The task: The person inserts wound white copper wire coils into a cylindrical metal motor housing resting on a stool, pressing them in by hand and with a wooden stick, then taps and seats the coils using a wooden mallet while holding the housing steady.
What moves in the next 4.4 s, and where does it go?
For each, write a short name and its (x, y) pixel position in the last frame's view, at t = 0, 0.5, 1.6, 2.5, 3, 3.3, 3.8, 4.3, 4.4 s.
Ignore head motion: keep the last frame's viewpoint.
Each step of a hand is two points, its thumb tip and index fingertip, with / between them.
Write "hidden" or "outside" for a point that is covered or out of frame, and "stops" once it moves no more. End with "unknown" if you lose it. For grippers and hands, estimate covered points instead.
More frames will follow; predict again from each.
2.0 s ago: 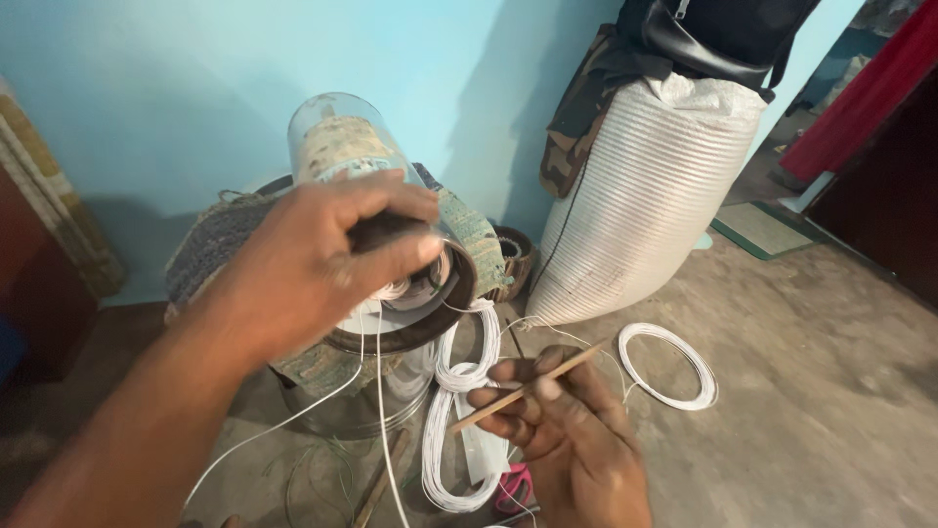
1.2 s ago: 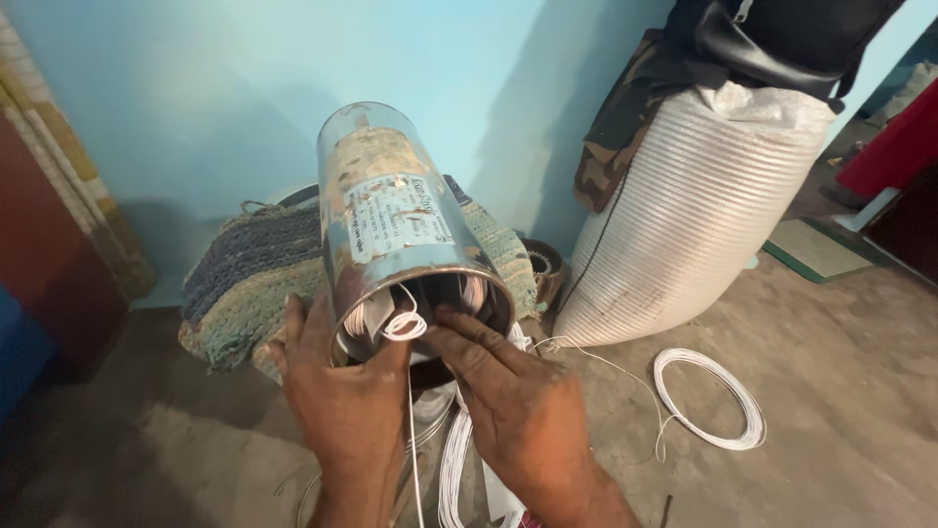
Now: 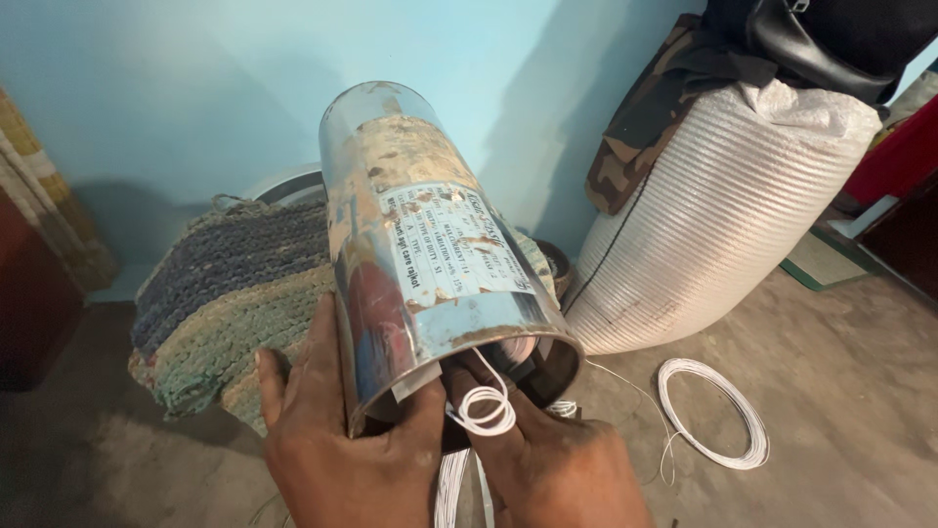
cylindrical metal motor housing: (425, 257) (429, 260) (419, 237) (421, 240) (420, 244) (424, 242) stops
left hand: (428, 369)/(319, 299) (436, 379)/(321, 302) (436, 354)/(330, 273) (421, 337)/(345, 283) (415, 347)/(329, 280) (435, 350)/(343, 277) (438, 356)/(344, 282) (433, 342)/(329, 283) (432, 350)/(334, 280)
right hand: (509, 452)/(471, 377) (516, 450)/(476, 393) (462, 373)/(468, 366) (451, 471)/(460, 412) (443, 404)/(443, 399) (468, 384)/(469, 372) (468, 360)/(461, 364) (509, 400)/(519, 379) (549, 456)/(543, 456)

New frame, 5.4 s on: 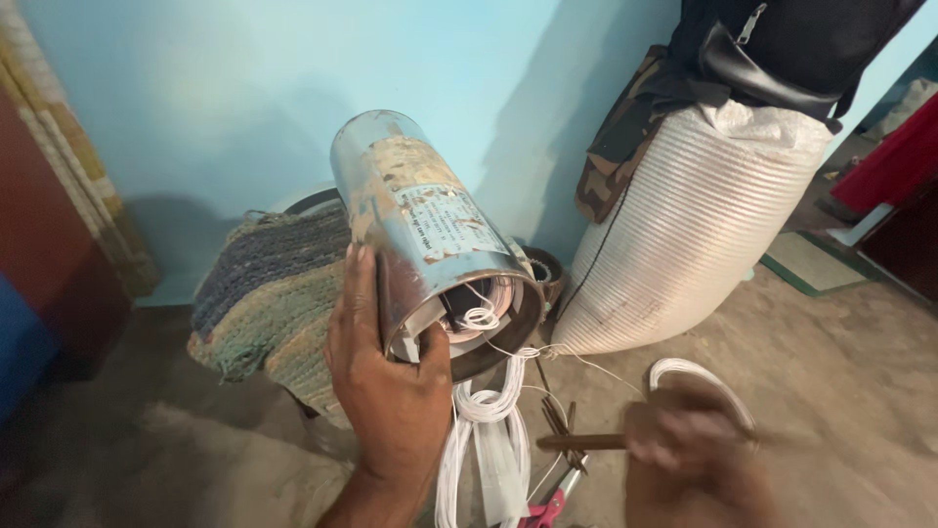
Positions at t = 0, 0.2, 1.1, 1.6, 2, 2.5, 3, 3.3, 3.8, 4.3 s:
flat wooden mallet stick: (667, 440) (640, 417) (563, 429) (543, 389) (552, 398) (533, 395) (574, 403) (535, 376) (565, 381) (592, 389)
left hand: (433, 324)/(361, 253) (442, 320)/(378, 252) (449, 320)/(386, 249) (448, 319)/(387, 243) (447, 321)/(385, 246) (448, 325)/(386, 251) (449, 320)/(387, 244) (450, 319)/(389, 250) (457, 312)/(389, 251) (452, 312)/(384, 248)
right hand: (689, 443)/(667, 436) (793, 465)/(697, 431) (626, 461)/(586, 462) (551, 424)/(557, 456) (664, 459)/(593, 461) (631, 416)/(553, 431) (633, 416)/(551, 429) (624, 415)/(547, 423) (612, 418)/(573, 432) (663, 444)/(629, 419)

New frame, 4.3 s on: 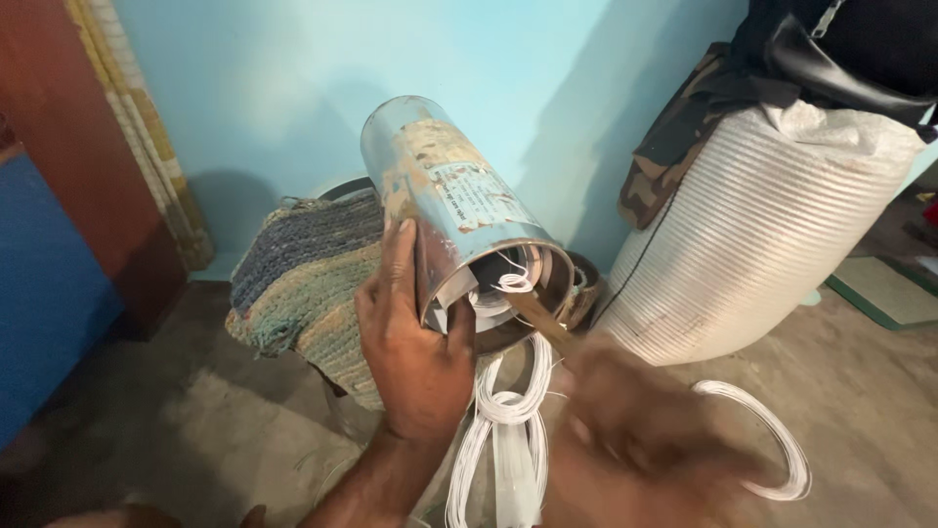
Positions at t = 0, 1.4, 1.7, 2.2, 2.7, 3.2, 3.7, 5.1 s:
cylindrical metal motor housing: (459, 213) (444, 218) (445, 215) (446, 217) (443, 210) (437, 207) (433, 203) (443, 206)
flat wooden mallet stick: (604, 384) (527, 469) (454, 461) (472, 348) (514, 387) (541, 374) (545, 344) (517, 398)
left hand: (469, 298)/(403, 227) (381, 171)/(400, 172) (380, 175)/(391, 175) (388, 167)/(396, 156) (540, 247)/(528, 239) (523, 200)/(508, 251) (530, 190)/(519, 256) (531, 232)/(519, 221)
right hand: (677, 449)/(643, 421) (557, 360)/(442, 382) (480, 324)/(442, 338) (421, 301)/(442, 311) (429, 325)/(437, 317) (469, 318)/(460, 299) (453, 313)/(446, 297) (422, 340)/(445, 348)

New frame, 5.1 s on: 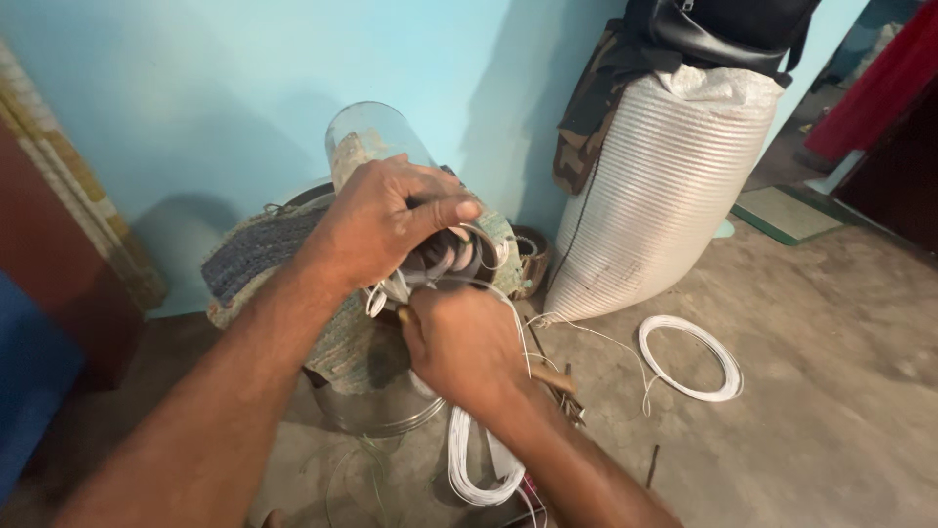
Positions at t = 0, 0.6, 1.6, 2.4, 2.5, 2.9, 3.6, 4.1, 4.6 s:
flat wooden mallet stick: (491, 349) hidden (465, 357) (571, 390) (570, 390) (565, 390) (544, 392) (465, 401) hidden
thin wooden stick: hidden hidden hidden hidden hidden hidden (552, 281) (474, 294) (430, 294)
left hand: (479, 212)/(467, 205) (442, 177)/(466, 218) (442, 187)/(461, 219) (434, 181)/(453, 216) (437, 183)/(454, 217) (435, 183)/(459, 218) (428, 175)/(457, 214) stops
right hand: (405, 318)/(425, 321) (387, 522)/(407, 516) (382, 329)/(383, 306) (579, 369)/(587, 369) (573, 372)/(585, 372) (580, 341)/(590, 342) (571, 282)/(556, 293) (471, 284)/(464, 277) (422, 306)/(420, 279)

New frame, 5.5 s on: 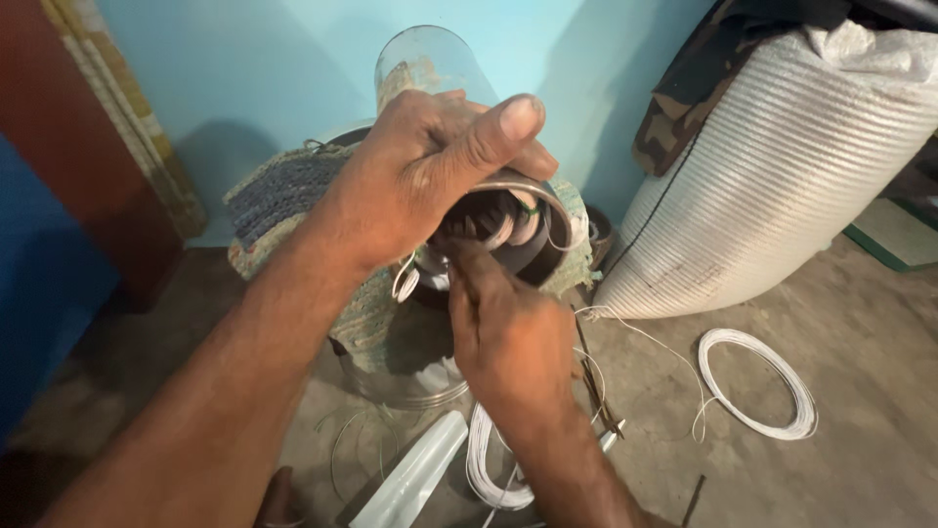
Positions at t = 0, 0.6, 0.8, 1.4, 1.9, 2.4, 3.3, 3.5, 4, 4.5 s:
cylindrical metal motor housing: (462, 164) (463, 160) (463, 165) (449, 172) (446, 172) (448, 168) (445, 168) (447, 170) (461, 185) (463, 189)
flat wooden mallet stick: hidden hidden hidden hidden (497, 370) (487, 384) (469, 408) (502, 399) (675, 353) (545, 366)
left hand: (511, 129)/(531, 177) (537, 105)/(541, 165) (539, 121)/(505, 125) (489, 92)/(467, 78) (488, 83)/(467, 71) (486, 79)/(467, 62) (476, 81)/(454, 66) (471, 78)/(451, 63) (461, 80)/(421, 51) (467, 83)/(424, 58)
right hand: (453, 276)/(457, 245) (448, 281)/(454, 277) (450, 274)/(455, 276) (434, 260)/(447, 264) (419, 300)/(440, 281) (433, 262)/(445, 254) (430, 248)/(449, 231) (443, 258)/(457, 252) outside/(792, 406) (583, 448)/(520, 425)

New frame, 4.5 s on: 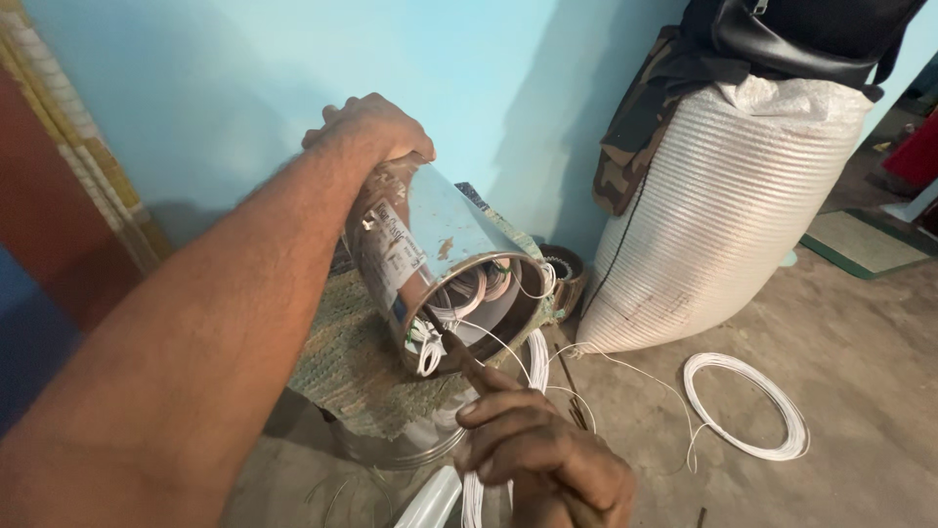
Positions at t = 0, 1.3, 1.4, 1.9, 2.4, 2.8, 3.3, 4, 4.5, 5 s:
cylindrical metal motor housing: (435, 249) (428, 256) (431, 256) (404, 249) (425, 246) stops
flat wooden mallet stick: (506, 411) (529, 405) (510, 415) (545, 420) (468, 420) (570, 432) (564, 391) (551, 381) (573, 390) (534, 360)
left hand: (429, 159)/(390, 140) (434, 159)/(399, 140) (435, 160)/(401, 144) (392, 131)/(353, 142) (402, 137)/(368, 134) (399, 134)/(371, 136) (398, 136)/(359, 133) (404, 139)/(373, 130) (399, 135)/(371, 130) (394, 135)/(370, 136)
right hand: (537, 483)/(492, 468) (572, 453)/(546, 419) (513, 454)/(509, 437) (625, 458)/(562, 467) (468, 440)/(450, 433) (603, 436)/(589, 409) (703, 443)/(603, 420) (696, 424)/(612, 429) (633, 416)/(575, 392) (603, 404)/(559, 355)

